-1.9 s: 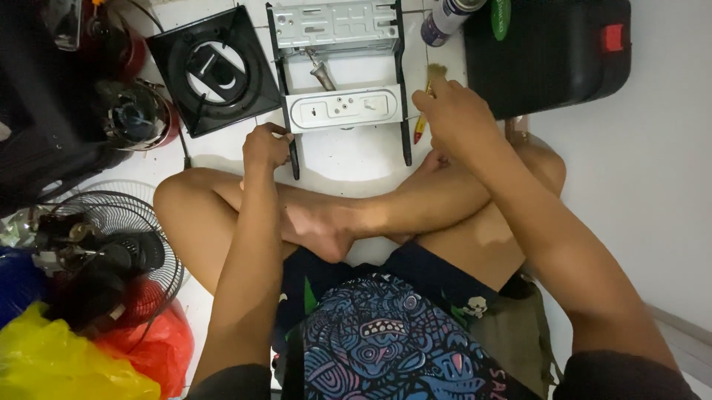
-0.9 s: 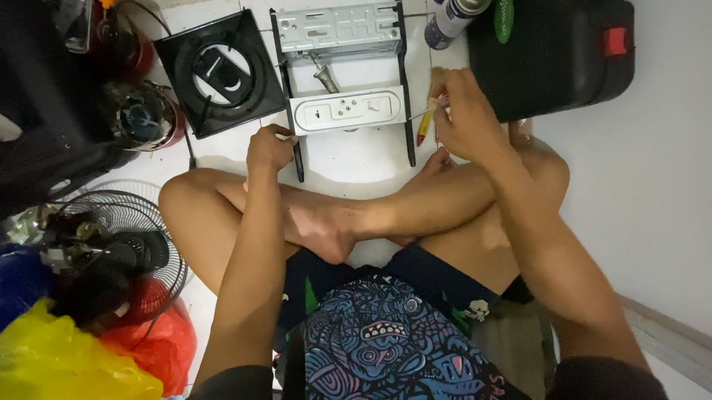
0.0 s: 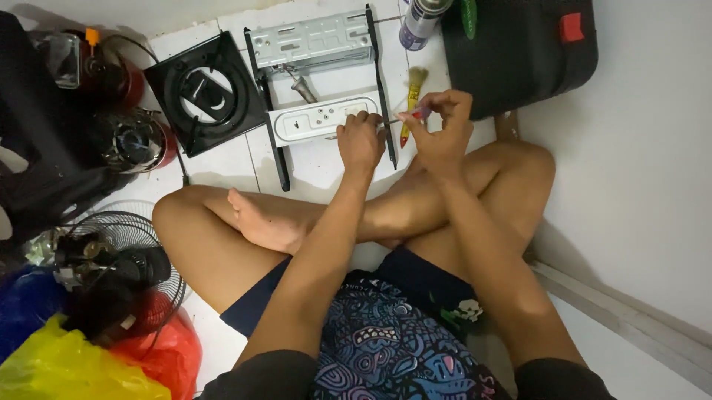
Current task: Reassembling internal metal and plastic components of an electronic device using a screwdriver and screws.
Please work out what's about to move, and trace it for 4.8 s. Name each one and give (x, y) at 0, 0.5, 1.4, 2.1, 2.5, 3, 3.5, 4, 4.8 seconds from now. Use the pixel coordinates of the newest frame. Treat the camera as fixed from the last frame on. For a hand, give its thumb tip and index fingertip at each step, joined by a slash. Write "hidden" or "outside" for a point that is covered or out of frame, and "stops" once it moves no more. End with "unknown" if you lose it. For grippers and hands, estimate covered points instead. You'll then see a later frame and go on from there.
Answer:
red-handled screwdriver: (407, 117) (409, 114) (396, 117) (395, 121) (427, 118) (450, 130) stops
left hand: (383, 131)/(380, 123) (386, 133)/(380, 125) (384, 126)/(384, 125) (388, 125)/(381, 121) (387, 123)/(380, 122) (386, 118)/(378, 120) (389, 124)/(380, 116) (385, 120)/(383, 118) (365, 118)/(361, 117)
right hand: (398, 112)/(432, 102) (406, 109)/(412, 94) (386, 114)/(402, 108) (388, 121)/(387, 110) (444, 116)/(450, 100) (495, 121)/(498, 119) (499, 122)/(501, 119) (496, 119)/(498, 118) (499, 117)/(498, 113)

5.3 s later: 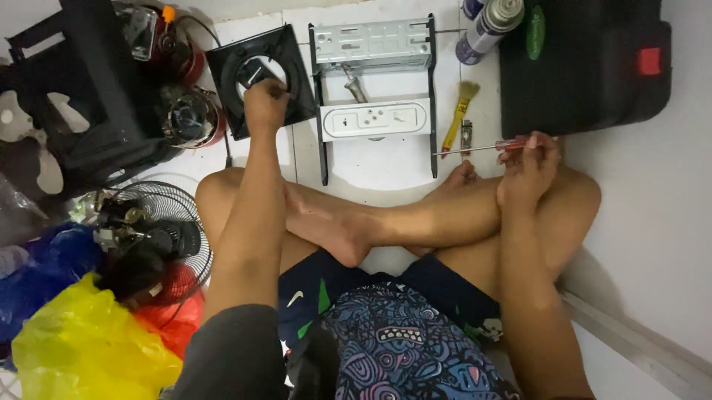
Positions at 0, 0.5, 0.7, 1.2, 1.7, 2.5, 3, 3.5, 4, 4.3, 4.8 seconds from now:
red-handled screwdriver: (489, 148) (487, 150) (487, 150) (488, 150) (490, 145) (478, 103) (471, 102) (460, 96) (456, 109) (457, 122) (449, 140)
left hand: (285, 97)/(284, 88) (283, 84)/(285, 78) (284, 86)/(286, 80) (280, 82)/(286, 78) (273, 176)/(272, 170) (224, 182)/(224, 180) (219, 182)/(221, 181) (217, 183)/(216, 177) stops
right hand: (539, 136)/(540, 134) (535, 139)/(536, 136) (533, 139)/(533, 135) (541, 138)/(537, 136) (548, 144)/(543, 138) (496, 98)/(499, 84) (489, 101)/(489, 89) (463, 100)/(465, 87) (454, 117)/(454, 104) (459, 138)/(454, 121) (446, 162)/(446, 152)

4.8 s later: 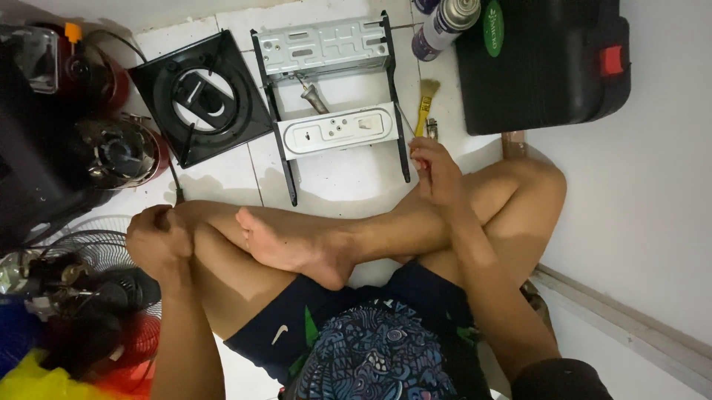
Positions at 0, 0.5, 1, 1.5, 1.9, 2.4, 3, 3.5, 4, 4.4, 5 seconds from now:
red-handled screwdriver: (416, 139) (424, 82) (426, 88) (406, 95) (411, 79) (409, 87) (417, 84) (416, 86) (412, 88) (413, 80) (410, 88)
metal stove frame with black side rails: (329, 97) (329, 97) (329, 97) (329, 97) (329, 97) (329, 93) (330, 91) (346, 92) (330, 90) (340, 95) (334, 97)
left hand: (171, 215)/(166, 208) (173, 215)/(168, 207) (173, 214)/(168, 207) (174, 213)/(171, 205) (205, 195)/(192, 188) (407, 140)/(372, 100) (389, 128)/(374, 99) (413, 151)/(383, 161) (391, 168)/(383, 159) (413, 171)/(401, 157) (391, 138)/(396, 147)
right hand: (416, 162)/(415, 153) (432, 65)/(450, 70) (433, 82)/(447, 68) (405, 107)/(404, 90) (398, 87)/(414, 75) (405, 89)/(404, 78) (410, 88)/(410, 80) (408, 93)/(414, 86) (415, 91)/(419, 79) (404, 75)/(416, 71) (413, 97)/(409, 84)

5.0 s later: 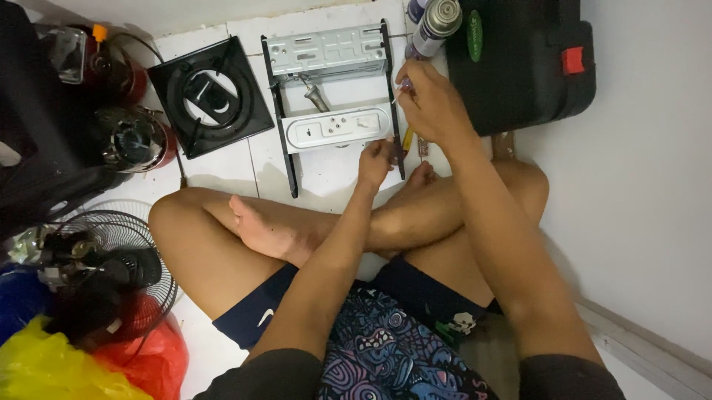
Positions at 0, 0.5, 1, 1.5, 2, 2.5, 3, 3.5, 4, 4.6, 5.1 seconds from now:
left hand: (389, 139)/(395, 149) (396, 144)/(394, 143) (396, 145)/(392, 144) (395, 146)/(390, 146) (394, 147)/(390, 146) (394, 170)/(391, 167) (367, 210)/(370, 201) (380, 212)/(375, 208) stops
right hand: (406, 95)/(402, 84) (393, 85)/(405, 85) (401, 95)/(392, 84) (396, 72)/(409, 71) (396, 86)/(402, 74) (394, 83)/(408, 58) (403, 82)/(401, 60) (434, 64)/(427, 63) (414, 77)/(406, 72) (412, 71)/(429, 61) (434, 52)/(419, 45)

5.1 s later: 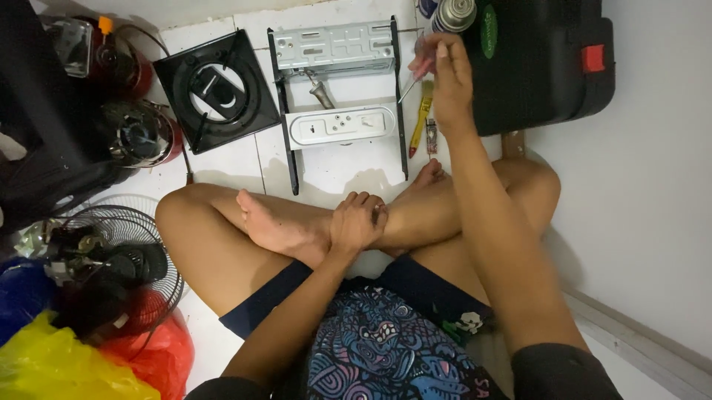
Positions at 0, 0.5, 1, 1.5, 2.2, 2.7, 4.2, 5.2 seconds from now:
red-handled screwdriver: (417, 76) (413, 77) (411, 79) (398, 74) (408, 78) (406, 80) (415, 81) (455, 110)
left hand: (383, 209)/(379, 205) (382, 208)/(377, 204) (383, 210)/(380, 205) (384, 213)/(379, 206) (394, 135)/(393, 127) (390, 115)/(389, 106) (389, 109)/(385, 108) (366, 135)/(362, 132)
right hand: (439, 48)/(423, 41) (415, 55)/(416, 56) (425, 47)/(421, 56) (385, 87)/(404, 72) (406, 70)/(417, 59) (418, 60)/(406, 53) (425, 74)/(415, 57) (491, 97)/(484, 82)

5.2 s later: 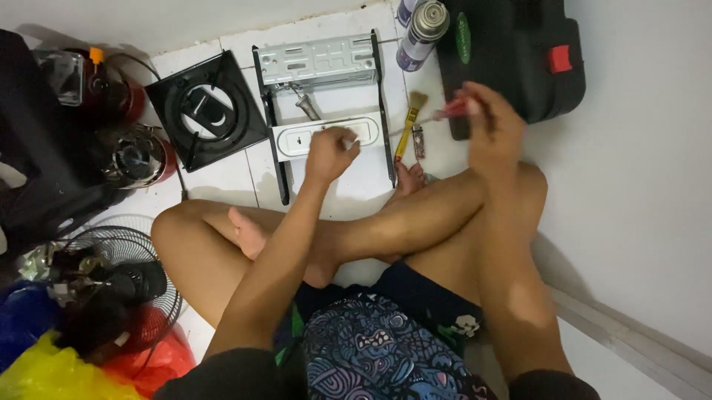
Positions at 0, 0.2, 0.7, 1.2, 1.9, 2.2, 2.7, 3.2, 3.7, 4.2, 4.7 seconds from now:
red-handled screwdriver: (436, 116) (452, 142) (439, 137) (437, 137) (423, 144) (438, 144) (436, 145) (438, 145) (455, 170) (433, 179) (451, 181)
metal stove frame with black side rails: (323, 104) (323, 104) (323, 104) (323, 104) (323, 104) (323, 104) (323, 104) (323, 104) (323, 104) (335, 101) (339, 102)
left hand: (357, 144)/(353, 141) (333, 167)/(333, 161) (355, 182)/(354, 180) (353, 175)/(355, 172) (349, 161)/(353, 154) (305, 133)/(308, 135) (229, 112)/(230, 108) (227, 104)/(230, 103) (261, 144)/(264, 139) (291, 161)/(292, 150) (282, 157)/(284, 149)
right hand: (470, 101)/(463, 87) (497, 126)/(491, 116) (475, 137)/(479, 135) (477, 139)/(481, 136) (473, 136)/(474, 133) (490, 128)/(490, 131) (486, 133)/(485, 131) (489, 133)/(487, 130) (438, 131)/(432, 137) (405, 145)/(401, 135) (427, 135)/(423, 139)

